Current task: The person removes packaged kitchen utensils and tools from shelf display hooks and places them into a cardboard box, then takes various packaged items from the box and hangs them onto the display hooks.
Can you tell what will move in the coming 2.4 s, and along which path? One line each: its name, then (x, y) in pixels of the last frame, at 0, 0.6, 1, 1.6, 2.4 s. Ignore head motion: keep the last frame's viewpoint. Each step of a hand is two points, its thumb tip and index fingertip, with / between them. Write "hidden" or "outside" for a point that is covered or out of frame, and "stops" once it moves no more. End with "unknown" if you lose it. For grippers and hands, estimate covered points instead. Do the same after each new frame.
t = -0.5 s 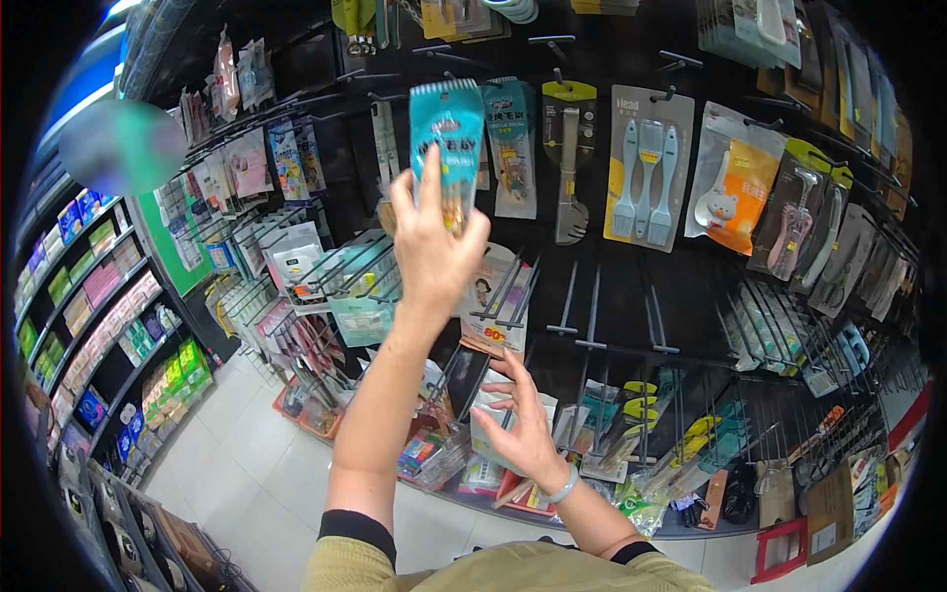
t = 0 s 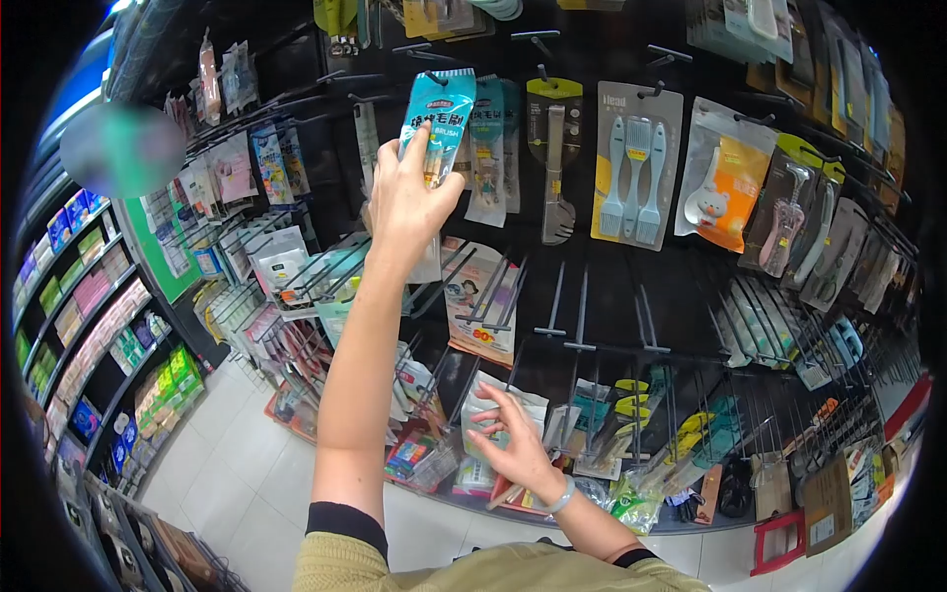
teal packaged basting brush: (435, 130) (489, 150) (489, 150) hidden hidden
left hand: (446, 177)/(421, 126) (496, 154)/(445, 117) (592, 449)/(602, 416) (689, 543)/(689, 542) (684, 546)/(679, 548)
right hand: (474, 436)/(484, 383) (530, 445)/(544, 402) (527, 518)/(539, 488) (722, 576)/(734, 557) (830, 545)/(834, 538)

